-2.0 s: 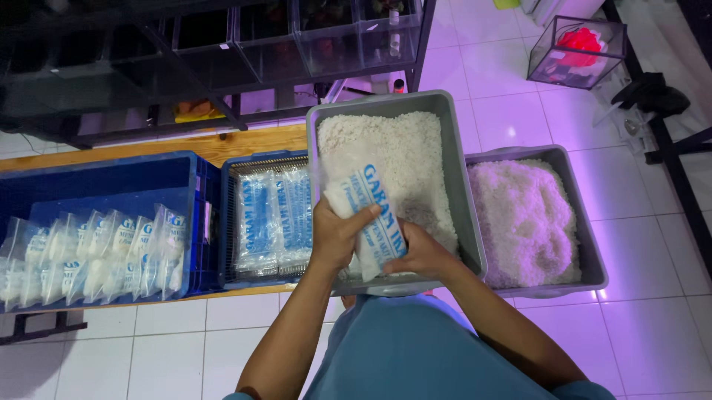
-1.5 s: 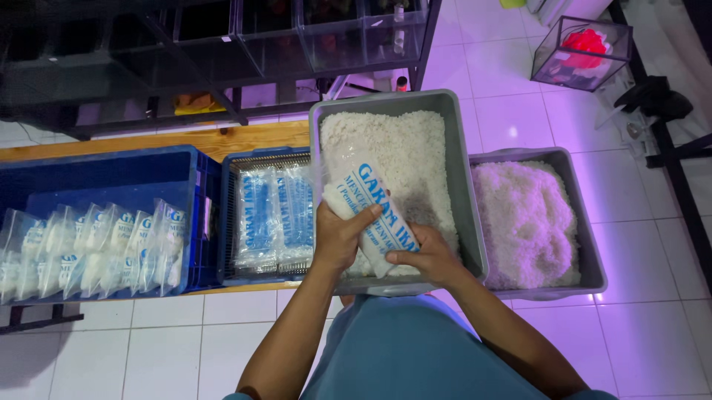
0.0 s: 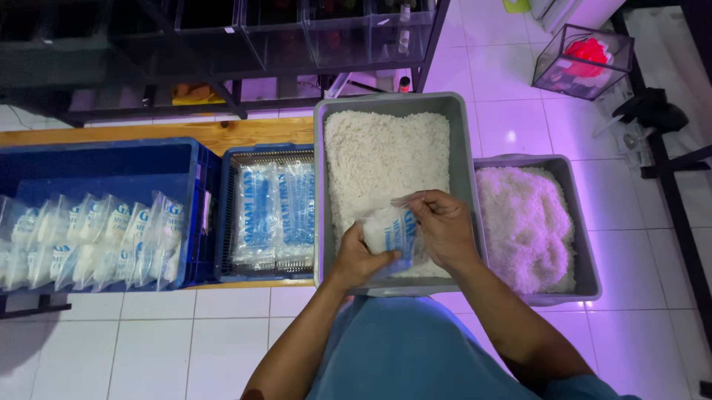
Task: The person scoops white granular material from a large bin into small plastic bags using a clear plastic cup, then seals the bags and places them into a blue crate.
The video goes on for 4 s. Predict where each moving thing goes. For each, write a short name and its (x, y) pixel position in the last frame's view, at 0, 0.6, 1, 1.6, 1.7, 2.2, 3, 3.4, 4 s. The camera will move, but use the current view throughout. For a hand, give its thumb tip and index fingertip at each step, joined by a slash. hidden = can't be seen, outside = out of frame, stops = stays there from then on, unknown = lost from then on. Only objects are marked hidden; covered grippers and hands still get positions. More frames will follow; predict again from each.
filled clear plastic bag with blue print: (389, 234) (382, 241) (377, 237) (385, 230) (384, 229) (377, 230) (375, 233) (375, 233) (360, 227)
left hand: (396, 257)/(389, 225) (387, 230)/(381, 220) (382, 211)/(379, 207) (393, 212)/(391, 207) (391, 210)/(388, 205) (385, 210)/(382, 205) (386, 220)/(381, 213) (385, 219)/(381, 209) (369, 222)/(367, 208)
right hand: (410, 196)/(405, 197) (391, 184)/(389, 187) (406, 172)/(405, 168) (359, 186)/(365, 186) (361, 188)/(366, 187) (407, 150)/(412, 158) (389, 191)/(393, 194) (405, 160)/(403, 158) (374, 195)/(375, 195)

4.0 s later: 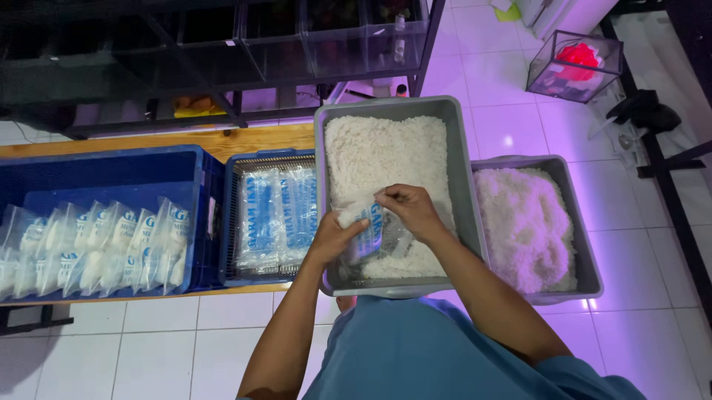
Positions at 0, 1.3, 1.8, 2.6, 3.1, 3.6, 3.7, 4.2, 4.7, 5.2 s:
filled clear plastic bag with blue print: (363, 228) (391, 227) (395, 234) (393, 237) (389, 234) (379, 239) (376, 243) (381, 245) (360, 243) (252, 224)
left hand: (372, 222)/(370, 209) (374, 218)/(372, 216) (384, 223)/(385, 223) (380, 228)/(376, 228) (373, 220)/(371, 220) (371, 225)/(372, 223) (369, 227)/(369, 226) (369, 235)/(370, 235) (341, 221)/(343, 229) (229, 213)/(227, 213)
right hand: (376, 196)/(377, 196) (412, 206)/(411, 203) (417, 224)/(415, 214) (412, 225)/(413, 224) (404, 222)/(403, 221) (384, 225)/(381, 223) (383, 228)/(379, 226) (387, 236)/(387, 236) (366, 225)/(366, 227) (267, 207)/(269, 207)

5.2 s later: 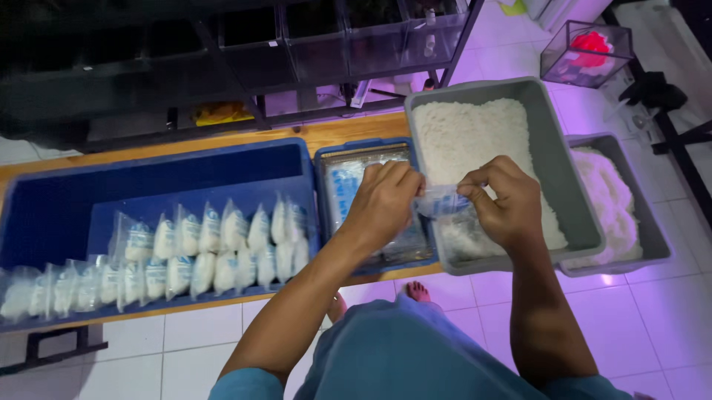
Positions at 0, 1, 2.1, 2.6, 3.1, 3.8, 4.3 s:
filled clear plastic bag with blue print: (443, 202) (207, 223) (79, 238) (116, 235) (170, 243) (165, 241) (124, 236)
left hand: (413, 194)/(416, 193) (253, 244)/(251, 219) (105, 256)/(103, 225) (157, 207)/(172, 220) (183, 226)/(192, 248) (187, 222)/(198, 229) (123, 190)/(156, 191)
right hand: (459, 185)/(463, 184) (220, 194)/(237, 196) (85, 213)/(91, 214) (93, 219)/(91, 195) (127, 233)/(144, 241) (117, 233)/(134, 245) (117, 227)/(128, 225)

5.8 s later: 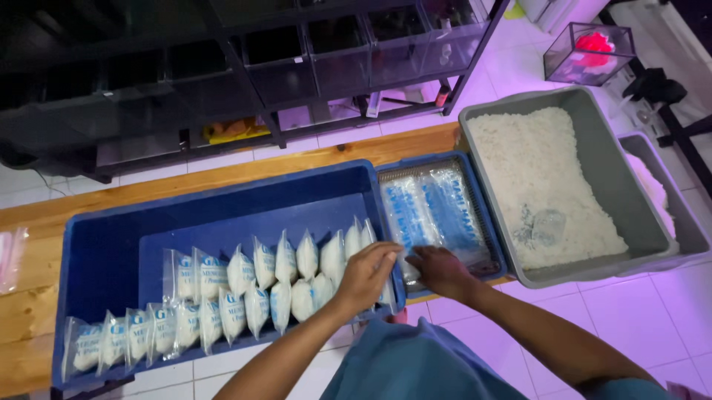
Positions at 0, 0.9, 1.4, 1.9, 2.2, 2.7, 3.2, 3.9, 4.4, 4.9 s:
clear zip bag with blue print: (407, 228) (424, 247) (558, 246) (698, 220) (705, 208) outside outside outside (693, 208) (679, 208)
left hand: (393, 252)/(403, 250) (409, 266)/(411, 257) (540, 259)/(531, 247) (649, 247)/(644, 234) (630, 236)/(632, 227) (648, 215)/(650, 213) (670, 241)/(667, 184) (652, 218)/(608, 184) (622, 204)/(574, 185) (612, 215)/(572, 189)
right hand: (420, 277)/(409, 261) (437, 252)/(436, 251) (515, 251)/(516, 249) (598, 242)/(602, 230) (614, 232)/(631, 224) (632, 218)/(627, 216) (659, 213)/(650, 211) (614, 202)/(601, 182) (623, 274)/(588, 193) (587, 238)/(566, 203)

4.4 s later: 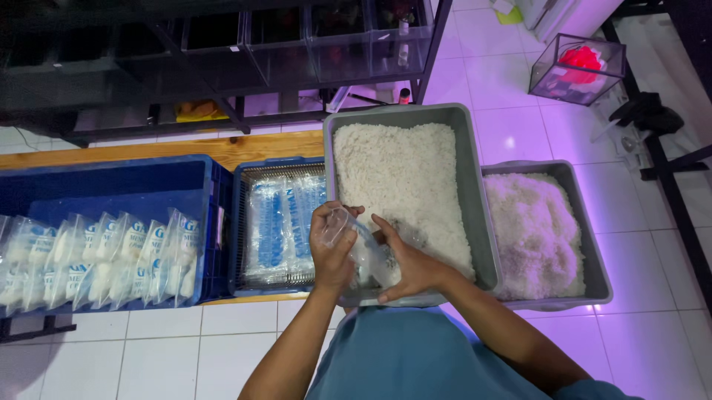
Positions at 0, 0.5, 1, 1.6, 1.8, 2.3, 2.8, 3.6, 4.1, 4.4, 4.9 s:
clear zip bag with blue print: (358, 244) (353, 241) (373, 261) (362, 260) (363, 261) (385, 254) (397, 245) (384, 254) (385, 259) (391, 253) (390, 254)
clear plastic cup: (405, 236) (397, 239) (399, 251) (410, 210) (408, 240) (432, 230) (422, 227) (418, 204) (421, 246) (433, 229) (406, 242)
left hand: (355, 231)/(336, 205) (370, 241)/(339, 208) (393, 290)/(371, 231) (389, 283)/(357, 230) (390, 285)/(357, 233) (404, 272)/(378, 231) (416, 261)/(385, 220) (403, 269)/(373, 228) (405, 278)/(377, 231) (409, 273)/(381, 225) (407, 270)/(379, 226)
right hand: (376, 303)/(375, 216) (395, 262)/(397, 223) (408, 266)/(400, 241) (410, 210)/(397, 190) (416, 242)/(399, 227) (434, 228)/(432, 206) (425, 230)/(432, 202) (420, 217)/(417, 183) (426, 253)/(414, 236) (436, 229)/(432, 203) (408, 259)/(409, 221)

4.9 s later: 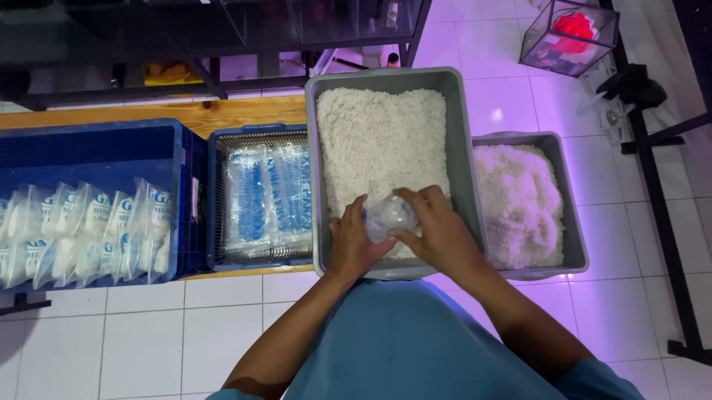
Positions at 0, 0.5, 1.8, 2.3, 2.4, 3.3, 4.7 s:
clear plastic cup: (393, 213) (401, 174) (405, 201) (401, 182) (409, 164) (417, 195) (407, 215)
right hand: (395, 231)/(397, 191) (405, 186)/(404, 152) (402, 219)/(410, 174) (411, 197)/(403, 162) (415, 177)/(408, 146) (425, 201)/(425, 169) (423, 216)/(409, 201)

